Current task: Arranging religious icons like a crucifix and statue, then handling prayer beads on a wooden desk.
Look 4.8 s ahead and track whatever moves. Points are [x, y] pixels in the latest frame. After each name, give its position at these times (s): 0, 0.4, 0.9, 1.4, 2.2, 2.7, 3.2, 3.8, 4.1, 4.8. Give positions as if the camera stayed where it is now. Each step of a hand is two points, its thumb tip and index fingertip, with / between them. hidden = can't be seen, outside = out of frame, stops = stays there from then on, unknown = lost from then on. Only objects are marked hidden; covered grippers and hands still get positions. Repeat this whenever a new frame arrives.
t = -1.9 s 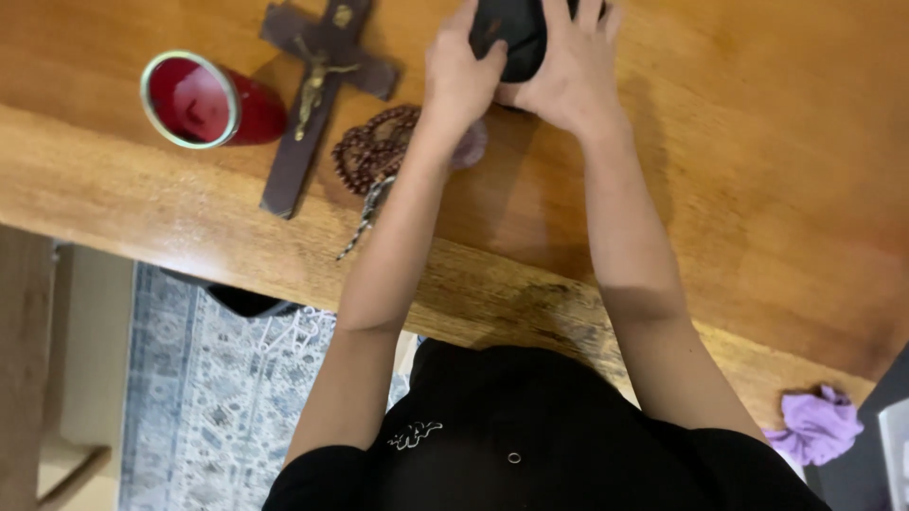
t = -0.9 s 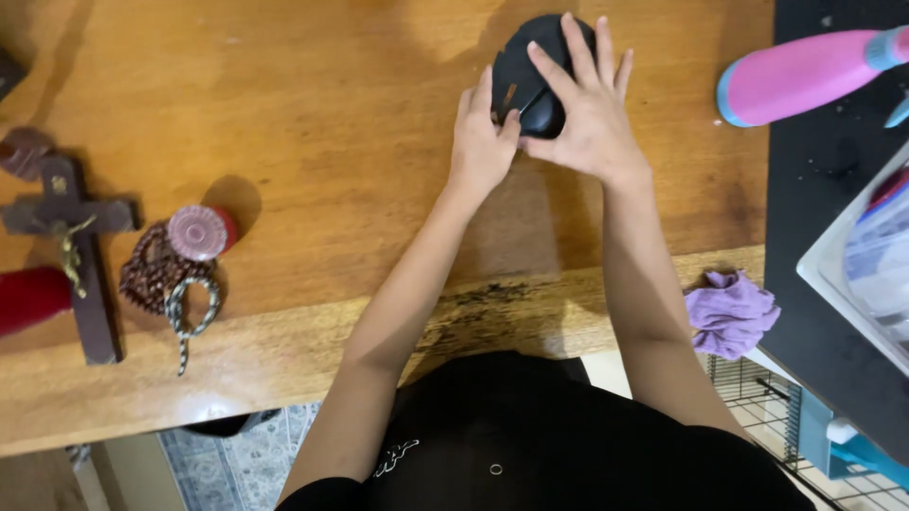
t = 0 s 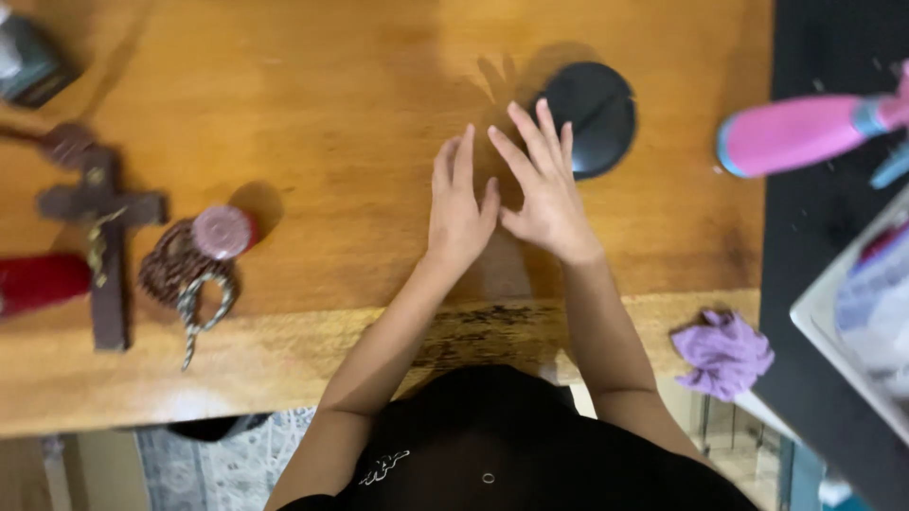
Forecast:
large wooden crucifix: [104, 241] [104, 241] [104, 241] [104, 241] [121, 178] [115, 184] [77, 138] [350, 78] outside outside
left hand: [493, 186]/[469, 130] [389, 196]/[347, 153] [238, 177]/[173, 147] [167, 119]/[111, 98] [206, 168]/[160, 130] [202, 173]/[142, 135] [208, 122]/[110, 79] [392, 75]/[337, 27] outside outside
right hand: [496, 204]/[489, 131] [394, 215]/[379, 143] [265, 198]/[218, 132] [179, 108]/[142, 63] [224, 174]/[191, 126] [208, 169]/[178, 135] [209, 112]/[163, 80] [406, 126]/[428, 88] [418, 98]/[438, 61] outside

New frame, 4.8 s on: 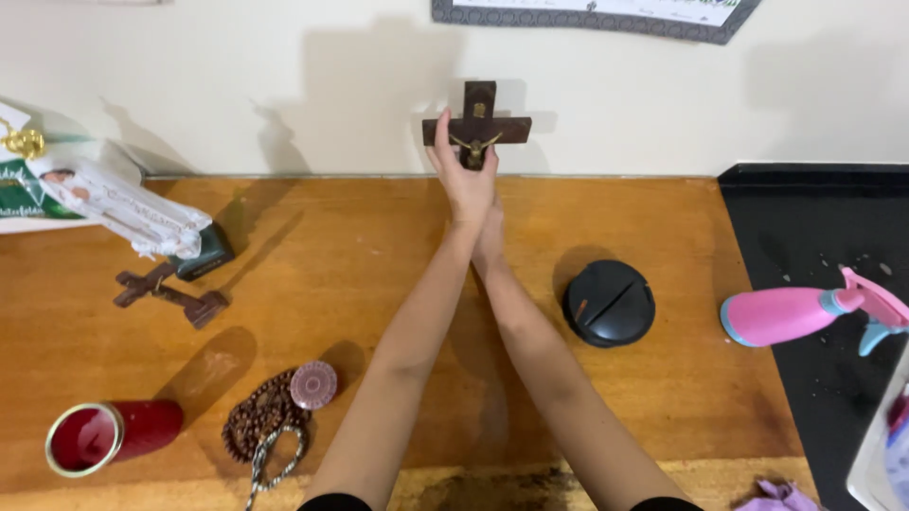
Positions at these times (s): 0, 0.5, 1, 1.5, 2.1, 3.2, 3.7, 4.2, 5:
large wooden crucifix: [476, 152] [483, 140] [494, 124] [488, 122] [487, 125] [438, 178] stops
white crowned Virgin Mary statue: [135, 213] [135, 213] [135, 213] [135, 213] [135, 213] [135, 213] [135, 213] [135, 213] [138, 293]
left hand: [495, 151]/[448, 115] [491, 167]/[434, 133] [473, 169]/[465, 148] [472, 173]/[464, 153] [473, 182]/[467, 158] [423, 289]/[411, 271] [256, 390]/[228, 379] [219, 358]/[173, 353] [183, 346]/[122, 346]
right hand: [457, 197]/[474, 179] [467, 174]/[483, 167] [469, 169]/[495, 154] [468, 170]/[494, 146] [468, 180]/[493, 159] [438, 268]/[437, 256] [255, 381]/[250, 364] [213, 341]/[204, 307] [162, 336]/[168, 298]

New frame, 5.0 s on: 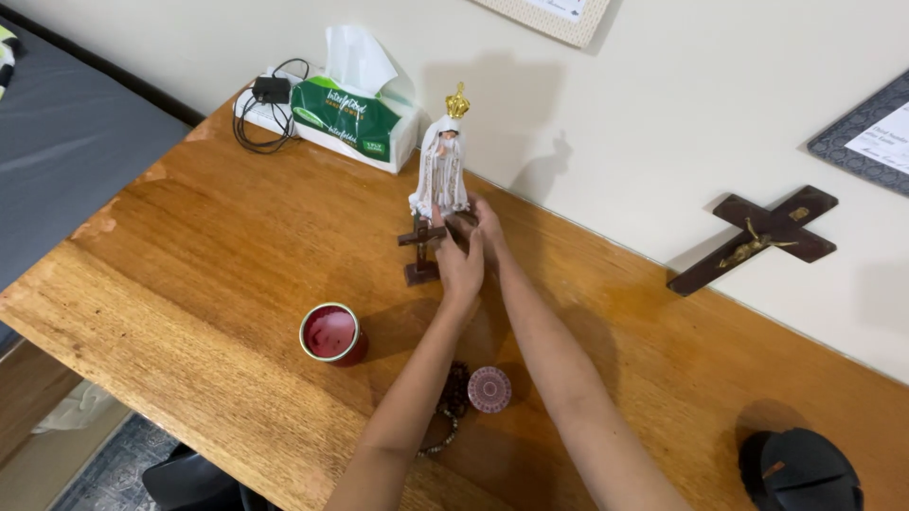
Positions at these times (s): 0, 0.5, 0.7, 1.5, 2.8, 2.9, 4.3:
white crowned Virgin Mary statue: [443, 173] [459, 176] [476, 171] [611, 150] [679, 158] [678, 159] [561, 170]
left hand: [481, 233]/[437, 206] [484, 227]/[453, 202] [501, 234]/[465, 201] [591, 213]/[556, 166] [645, 220]/[614, 177] [643, 222]/[613, 179] [397, 301]/[371, 279]
right hand: [447, 216]/[461, 189] [467, 210]/[476, 190] [482, 208]/[492, 190] [599, 196]/[615, 177] [633, 220]/[657, 205] [633, 221]/[657, 206] [391, 291]/[398, 268]

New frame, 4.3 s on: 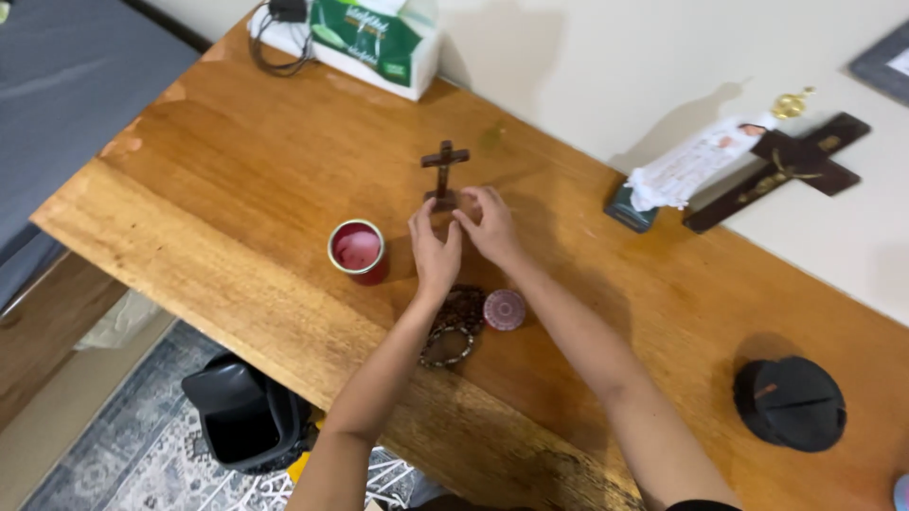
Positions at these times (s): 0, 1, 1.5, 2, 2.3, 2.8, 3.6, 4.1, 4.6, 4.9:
small standing wooden crucifix: [443, 175] [484, 148] [595, 166] [650, 174] [655, 171] [656, 170] [629, 207] stops
tall red candle glass with gold rim: [358, 251] [358, 251] [358, 251] [358, 251] [358, 251] [358, 251] [358, 251] [358, 251] [358, 251] [283, 209]
left hand: [458, 225]/[435, 198] [468, 180]/[474, 162] [564, 185]/[578, 171] [604, 179]/[623, 158] [611, 182]/[630, 156] [611, 187]/[630, 168] [583, 263]/[590, 232] [445, 306]/[446, 275] [315, 262]/[256, 233] [305, 234]/[233, 196]
right hand: [453, 214]/[463, 191] [480, 180]/[482, 162] [576, 196]/[587, 184] [621, 202]/[636, 193] [631, 199]/[644, 187] [631, 197]/[644, 186] [594, 255]/[611, 243] [454, 298]/[449, 277] [306, 260]/[323, 215] [262, 236]/[291, 184]

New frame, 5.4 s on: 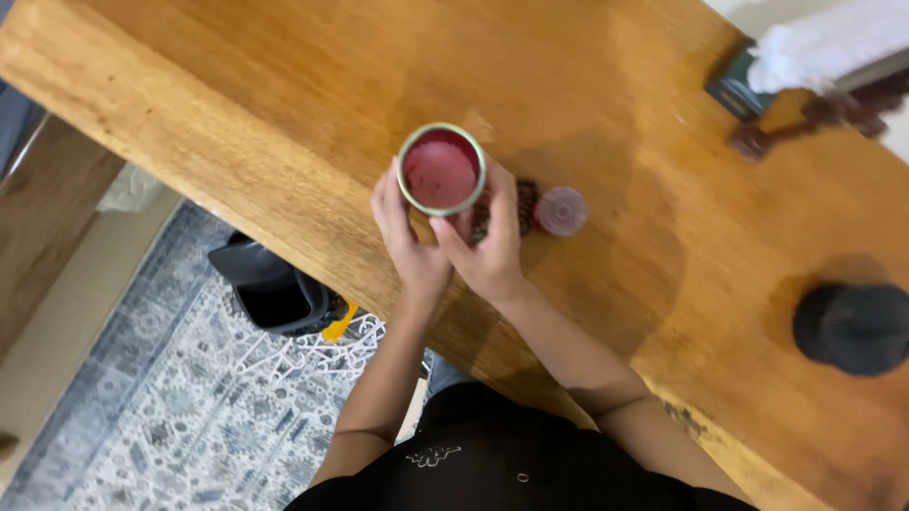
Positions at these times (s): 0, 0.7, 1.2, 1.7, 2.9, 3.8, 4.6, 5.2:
tall red candle glass with gold rim: [442, 173] [794, 256] [854, 226] outside outside stops
small red jar with patterned pink lid: [560, 212] [560, 212] [560, 212] [560, 212] [560, 212] [560, 212] [593, 169] [717, 190]
brown wooden rosary: [520, 207] [520, 207] [520, 207] [520, 207] [520, 207] [520, 207] [517, 151] [602, 166]
black and white bead bracelet: [461, 173] [461, 173] [461, 173] [461, 173] [461, 173] [461, 173] [549, 218] [707, 263]
left hand: [475, 205]/[400, 163] [731, 283]/[727, 217] [735, 238]/[743, 201] [800, 148]/[822, 109] [841, 111]/[874, 77] [572, 254]/[583, 213] [536, 205]/[556, 177] [643, 239]/[671, 207]
right hand: [429, 218]/[477, 154] [705, 264]/[780, 254] [743, 235]/[808, 234] [811, 133]/[847, 141] [840, 95]/[872, 79] [585, 238]/[605, 207] [581, 194]/[630, 155] [695, 206]/[746, 184]

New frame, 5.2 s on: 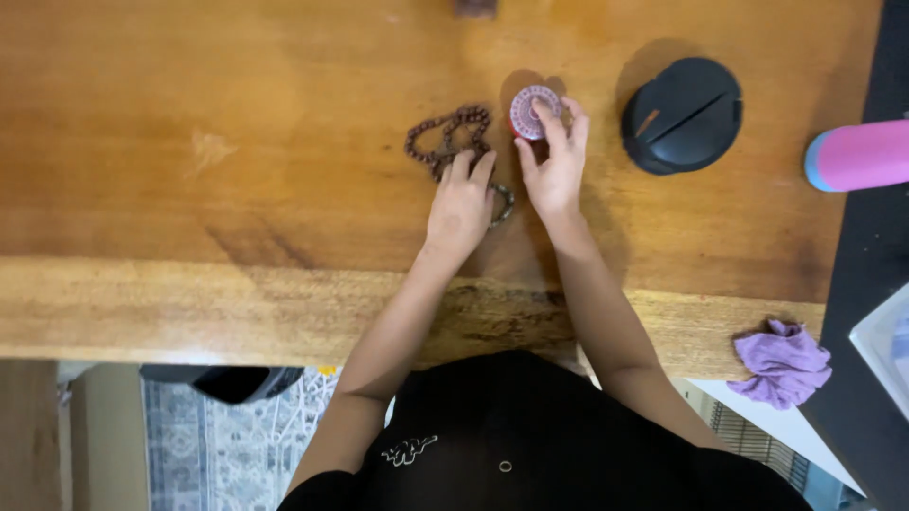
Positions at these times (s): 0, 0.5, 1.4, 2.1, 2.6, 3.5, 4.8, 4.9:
small red jar with patterned pink lid: [535, 114] [555, 78] outside hidden hidden hidden hidden hidden
brown wooden rosary: [452, 141] [474, 161] [490, 132] [464, 128] [475, 118] [555, 137] [486, 203] [486, 201]
black and white bead bracelet: [497, 206] [462, 114] stops
left hand: [489, 197]/[490, 156] [465, 173]/[482, 137] [478, 136]/[471, 93] [428, 114]/[426, 88] [419, 88]/[415, 65] [496, 157]/[501, 120] [564, 138]/[566, 93] [569, 132]/[573, 86]
right hand: [515, 142]/[532, 102] [552, 103]/[555, 75] [520, 118]/[527, 72] [515, 113]/[510, 99] [550, 92]/[547, 81] [635, 95]/[633, 91] [599, 108]/[607, 89] [599, 101]/[611, 85]

